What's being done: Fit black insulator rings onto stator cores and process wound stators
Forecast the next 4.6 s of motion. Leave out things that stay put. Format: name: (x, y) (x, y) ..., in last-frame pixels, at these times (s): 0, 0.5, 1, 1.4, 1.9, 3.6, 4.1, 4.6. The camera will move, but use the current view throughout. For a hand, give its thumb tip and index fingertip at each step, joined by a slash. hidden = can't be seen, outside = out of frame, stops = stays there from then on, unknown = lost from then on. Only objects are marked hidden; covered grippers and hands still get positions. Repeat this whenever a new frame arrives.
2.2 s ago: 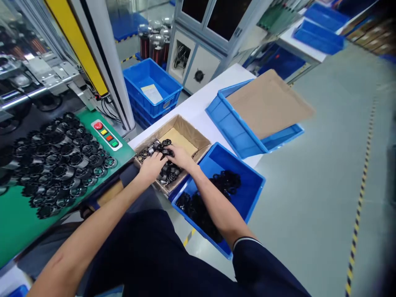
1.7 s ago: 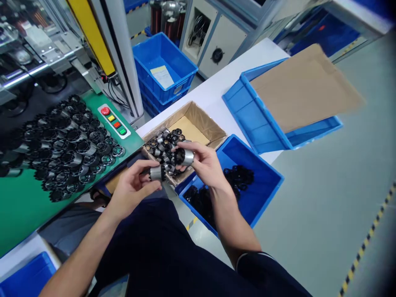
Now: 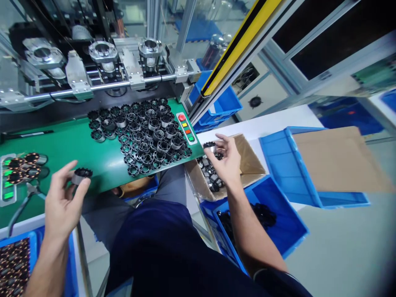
stator core with black insulator: (81, 176) (91, 179) (70, 18) (87, 36) (95, 42) (102, 49) stops
stator core with black insulator: (210, 148) (204, 149) (156, 23) (146, 34) (148, 41) (151, 42) stops
stator core with black insulator: hidden hidden hidden hidden hidden hidden (218, 155) (217, 177)
left hand: (92, 181)/(79, 172) (100, 179)/(92, 171) (85, 42)/(74, 18) (93, 48)/(89, 33) (98, 53)/(96, 38) (115, 53)/(94, 20) unknown
right hand: (205, 149)/(212, 139) (195, 150)/(199, 144) (156, 39)/(151, 21) (150, 50)/(141, 38) (147, 51)/(138, 40) (170, 69)/(159, 51) (212, 155)/(213, 150) (225, 207)/(221, 185)

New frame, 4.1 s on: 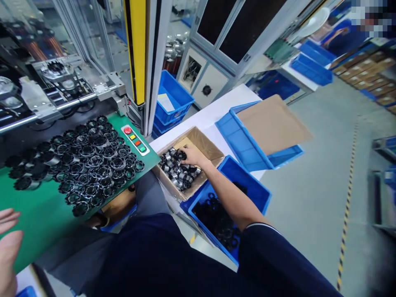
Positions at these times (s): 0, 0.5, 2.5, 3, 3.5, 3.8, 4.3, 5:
stator core with black insulator: hidden (181, 206) (21, 245) (22, 241) outside hidden outside outside
stator core with black insulator: (181, 155) (166, 189) (152, 161) (151, 159) (140, 153) outside outside outside
right hand: (176, 158)/(176, 152) (180, 218)/(171, 197) (151, 164)/(158, 154) (149, 164)/(156, 152) (138, 158)/(146, 145) outside outside outside

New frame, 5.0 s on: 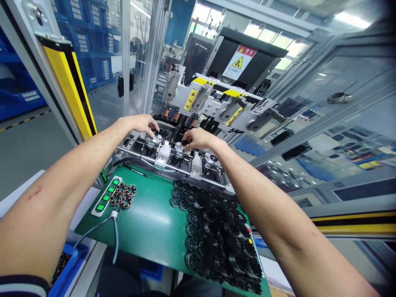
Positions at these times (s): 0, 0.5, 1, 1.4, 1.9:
stator core with black insulator: (154, 132) (156, 140) (153, 141) stops
left hand: (152, 137)/(158, 131) (156, 147)/(157, 134) stops
right hand: (181, 146)/(183, 141) (178, 159)/(181, 143) (171, 157)/(173, 144) (209, 160)/(215, 151) (194, 178)/(195, 171)

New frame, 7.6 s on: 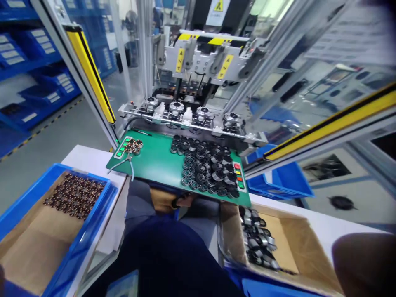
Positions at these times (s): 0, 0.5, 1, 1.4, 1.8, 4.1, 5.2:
bunch of silver and black stator cores: hidden hidden hidden hidden hidden (276, 229) (282, 207)

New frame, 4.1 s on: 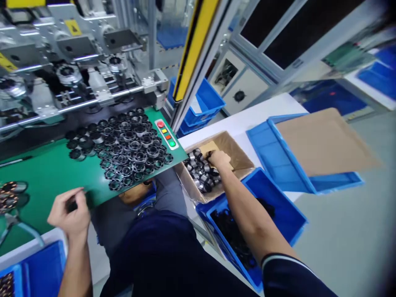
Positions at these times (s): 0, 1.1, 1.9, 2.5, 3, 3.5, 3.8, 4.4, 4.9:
bunch of silver and black stator cores: (210, 156) (193, 165) (122, 185) (117, 180) hidden hidden hidden hidden hidden
bunch of silver and black stator cores: hidden hidden hidden hidden hidden (221, 155) (217, 165) (219, 158) (216, 157)
left hand: (80, 192)/(80, 191) (79, 189)/(97, 169) (110, 181)/(81, 163) (103, 176)/(77, 156) (214, 163)/(216, 162) (211, 162)/(208, 159) (212, 164)/(209, 160) (214, 156)/(213, 156) (203, 198)/(204, 201)
right hand: (205, 157)/(210, 155) (182, 178)/(181, 177) (107, 200)/(95, 200) (199, 203)/(193, 193) (204, 168)/(205, 163) (217, 157)/(218, 152) (214, 171)/(213, 167) (217, 165)/(218, 161) (215, 164)/(212, 160)

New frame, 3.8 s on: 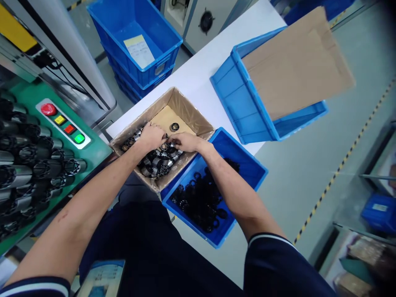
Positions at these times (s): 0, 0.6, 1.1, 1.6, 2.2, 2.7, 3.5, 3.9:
bunch of silver and black stator cores: (173, 140) (174, 131) (170, 131) (158, 168) outside outside hidden hidden
left hand: (166, 141)/(163, 137) (166, 131)/(167, 131) (146, 198)/(148, 200) outside/(1, 294) (23, 264)/outside (18, 254)/outside (173, 148)/(170, 143) (168, 141)/(173, 133)
right hand: (169, 149)/(170, 143) (173, 141)/(174, 135) (171, 140)/(167, 136) (162, 168)/(158, 172) outside/(10, 255) outside (172, 158)/(173, 151) (171, 159)/(173, 154)

